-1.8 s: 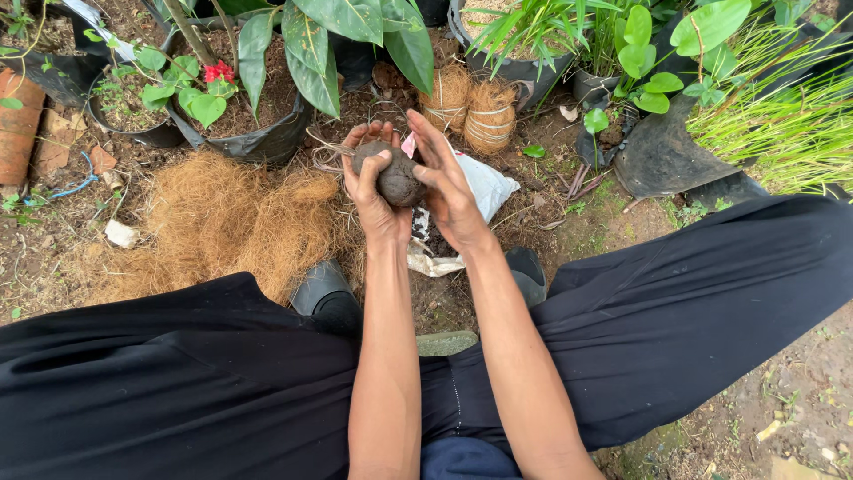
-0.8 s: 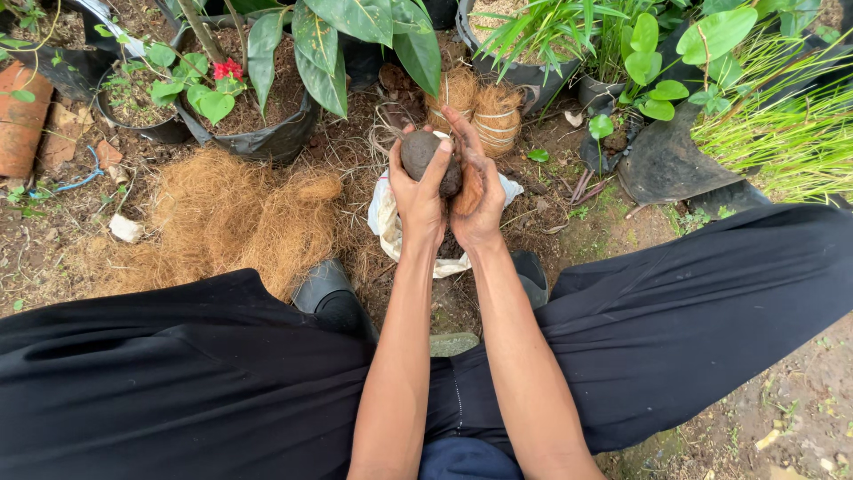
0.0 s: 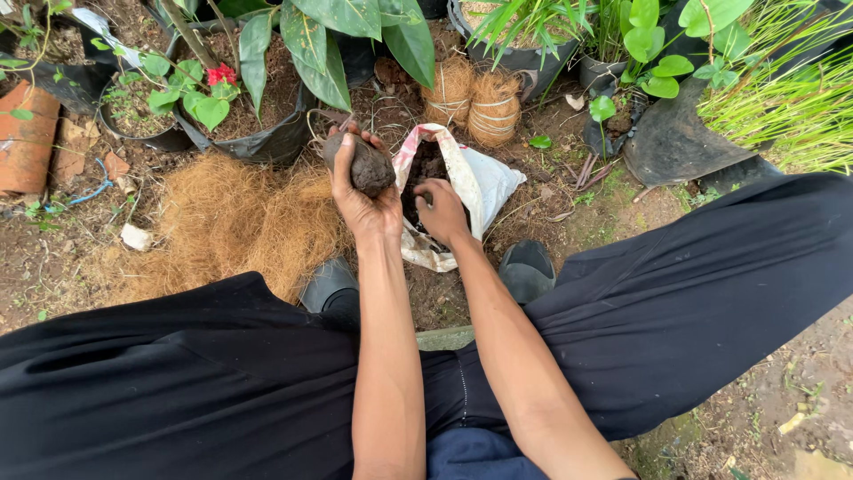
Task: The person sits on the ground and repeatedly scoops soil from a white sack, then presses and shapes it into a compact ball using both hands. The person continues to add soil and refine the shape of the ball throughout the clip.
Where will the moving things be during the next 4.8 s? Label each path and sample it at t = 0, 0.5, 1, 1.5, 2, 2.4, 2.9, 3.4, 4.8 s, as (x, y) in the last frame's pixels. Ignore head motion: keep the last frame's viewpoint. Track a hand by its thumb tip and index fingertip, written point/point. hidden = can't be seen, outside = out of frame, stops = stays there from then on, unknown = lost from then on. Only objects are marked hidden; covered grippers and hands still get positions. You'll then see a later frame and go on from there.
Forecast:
dark soil ball with plant stem: (363, 164) (369, 165) (376, 166) (374, 169) (375, 166) (376, 169) (381, 168) (381, 171) (386, 179)
left hand: (349, 143)/(334, 126) (360, 142)/(343, 129) (363, 143)/(350, 132) (365, 145)/(351, 136) (367, 144)/(352, 138) (367, 145)/(352, 139) (374, 143)/(359, 140) (373, 144)/(359, 143) (382, 155)/(365, 155)
right hand: (420, 199)/(418, 192) (424, 209)/(426, 196) (425, 204)/(424, 192) (457, 137)/(443, 137) (510, 152)/(517, 138) (426, 213)/(427, 194) (424, 231)/(432, 201) (424, 187)/(422, 182) (399, 225)/(411, 192)

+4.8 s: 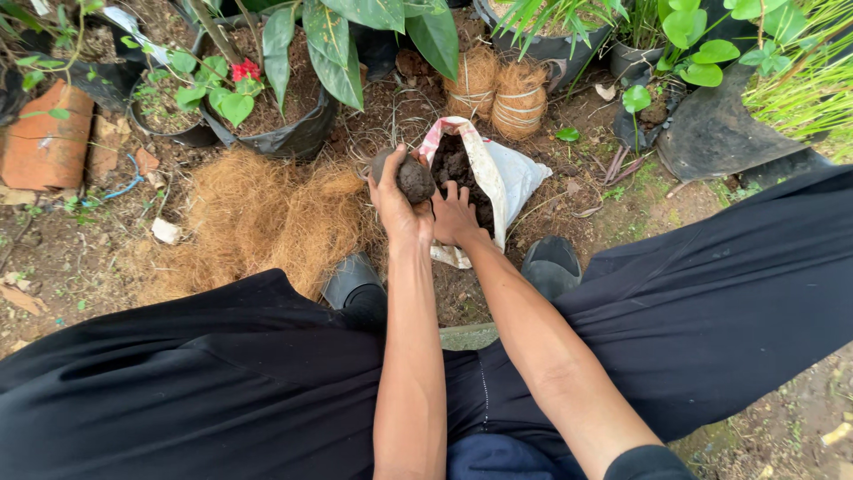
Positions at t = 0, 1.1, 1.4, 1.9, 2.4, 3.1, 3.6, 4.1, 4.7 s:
left hand: (402, 152)/(384, 151) (405, 152)/(385, 153) (406, 153)/(385, 152) (405, 154)/(385, 153) (409, 154)/(387, 153) (407, 155)/(386, 156) (407, 155)/(385, 156) (409, 156)/(385, 157) (376, 152)/(382, 150)
right hand: (417, 222)/(430, 188) (557, 111)/(568, 97) (508, 165)/(515, 152) (474, 212)/(462, 191) (469, 221)/(463, 209) (468, 193)/(465, 190) (461, 214)/(472, 209) (459, 156)/(459, 150) (445, 172)/(445, 146)

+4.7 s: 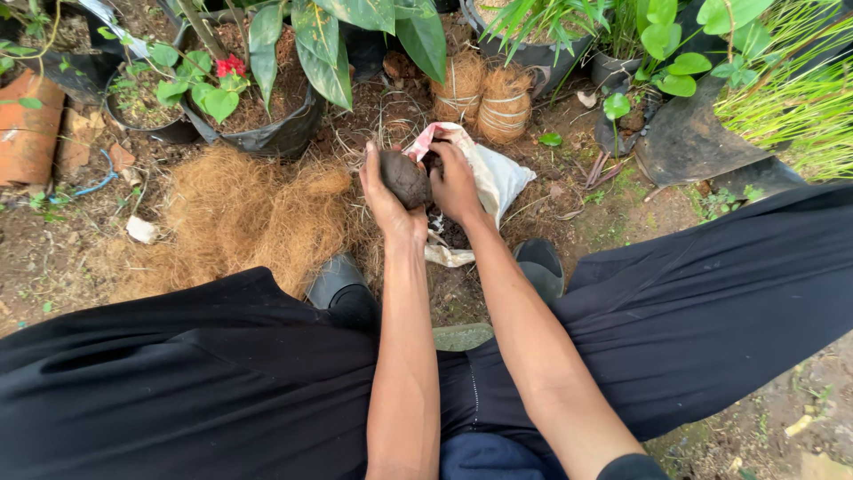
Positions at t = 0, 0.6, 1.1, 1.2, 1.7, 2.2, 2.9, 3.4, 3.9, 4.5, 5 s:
dark soil ball with plant stem: (404, 179) (402, 176) (406, 181) (415, 182) (419, 179) (408, 183) (447, 188) (452, 191) (414, 187) (387, 184) (392, 186)
small clump of dark soil: hidden hidden (444, 139) (449, 126) (427, 142) hidden hidden hidden hidden hidden hidden
left hand: (370, 148)/(375, 147) (373, 151)/(373, 150) (371, 144)/(390, 139) (387, 144)/(406, 137) (394, 147)/(411, 137) (376, 151)/(395, 148) (424, 143)/(454, 142) (436, 145)/(467, 155) (370, 155)/(412, 150) (338, 169)/(369, 152) (348, 172)/(377, 157)
right hand: (436, 171)/(437, 145) (429, 208)/(423, 184) (450, 147)/(457, 116) (454, 135)/(467, 95) (444, 133)/(438, 121) (451, 131)/(440, 136) (492, 101)/(477, 111) (515, 94)/(500, 101) (536, 127)/(532, 117) (429, 195)/(440, 175) (435, 190)/(434, 185)

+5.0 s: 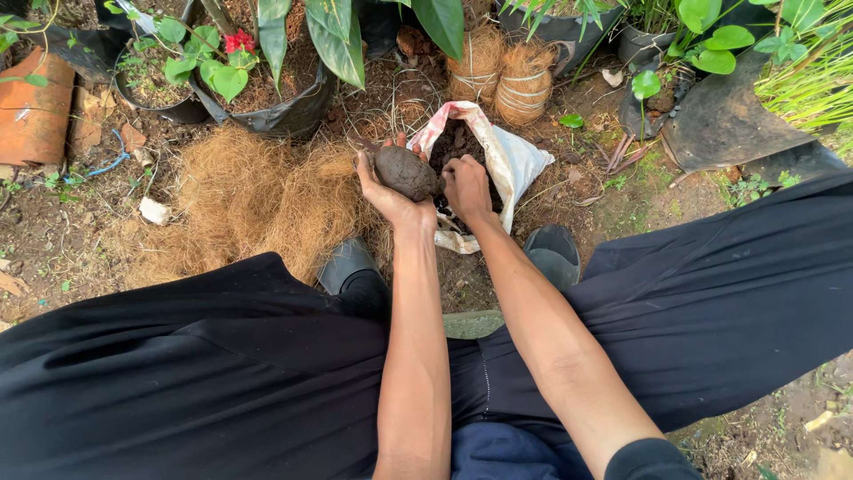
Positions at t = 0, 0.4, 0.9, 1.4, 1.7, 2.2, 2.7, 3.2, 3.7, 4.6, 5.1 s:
dark soil ball with plant stem: (404, 172) (419, 182) (425, 185) (405, 185) (406, 186) (407, 187) (417, 184) (449, 158) (444, 164) (439, 154) (434, 166)
left hand: (359, 156)/(388, 141) (378, 162)/(406, 153) (385, 165)/(408, 156) (359, 174)/(386, 162) (361, 176)/(387, 164) (365, 176)/(390, 167) (376, 161)/(402, 154) (403, 138)/(435, 125) (420, 128)/(428, 125) (403, 125)/(434, 119) (390, 116)/(418, 131)
right hand: (447, 177)/(446, 171) (457, 154)/(458, 153) (457, 146)/(455, 146) (490, 123)/(493, 105) (436, 182)/(441, 151) (438, 202)/(430, 175) (465, 113)/(455, 108) (451, 158)/(464, 116) (459, 143)/(464, 113) (453, 145)/(453, 121) (472, 150)/(448, 122)

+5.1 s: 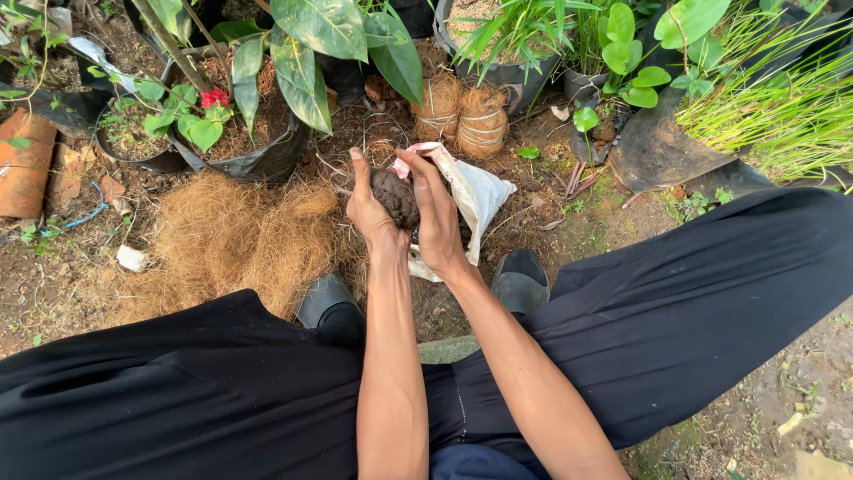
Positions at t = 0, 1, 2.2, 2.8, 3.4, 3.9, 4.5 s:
dark soil ball with plant stem: (396, 197) (420, 195) (402, 202) (411, 188) (421, 187) (414, 196) (400, 192)
left hand: (353, 155)/(381, 167) (393, 161)/(404, 153) (378, 164)/(394, 164) (363, 164)/(405, 160) (374, 156)/(413, 155) (381, 161)/(396, 161) (384, 157)/(395, 161)
right hand: (425, 181)/(406, 157) (456, 156)/(418, 146) (455, 152)/(425, 161) (454, 164)/(429, 151) (458, 164)/(422, 162) (459, 160)/(418, 160) (417, 176)/(404, 166)

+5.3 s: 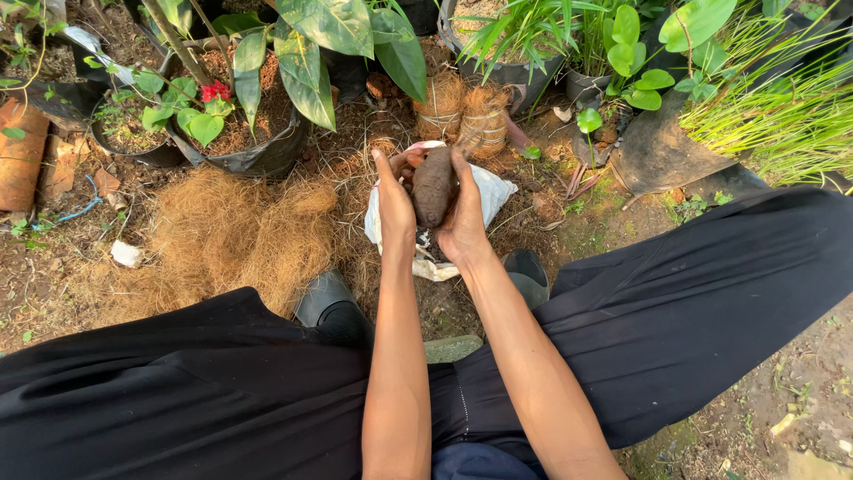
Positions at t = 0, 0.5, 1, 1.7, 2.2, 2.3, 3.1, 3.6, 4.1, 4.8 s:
dark soil ball with plant stem: (433, 187) (443, 194) (447, 186) (435, 183) (445, 192) (435, 194) (417, 193) (436, 186) (424, 181) (464, 168)
left hand: (374, 156)/(422, 156) (395, 154)/(430, 154) (435, 163)/(447, 154) (395, 151)/(435, 145) (398, 151)/(431, 153) (391, 145)/(428, 154) (366, 146)/(422, 143) (377, 152)/(424, 153) (400, 157)/(421, 144) (428, 150)/(447, 139)
right hand: (460, 158)/(430, 158) (459, 153)/(445, 162) (482, 149)/(460, 128) (483, 158)/(451, 141) (497, 155)/(464, 148) (479, 158)/(447, 154) (441, 157)/(408, 167) (462, 156)/(428, 161) (444, 164)/(425, 144) (494, 148)/(459, 142)

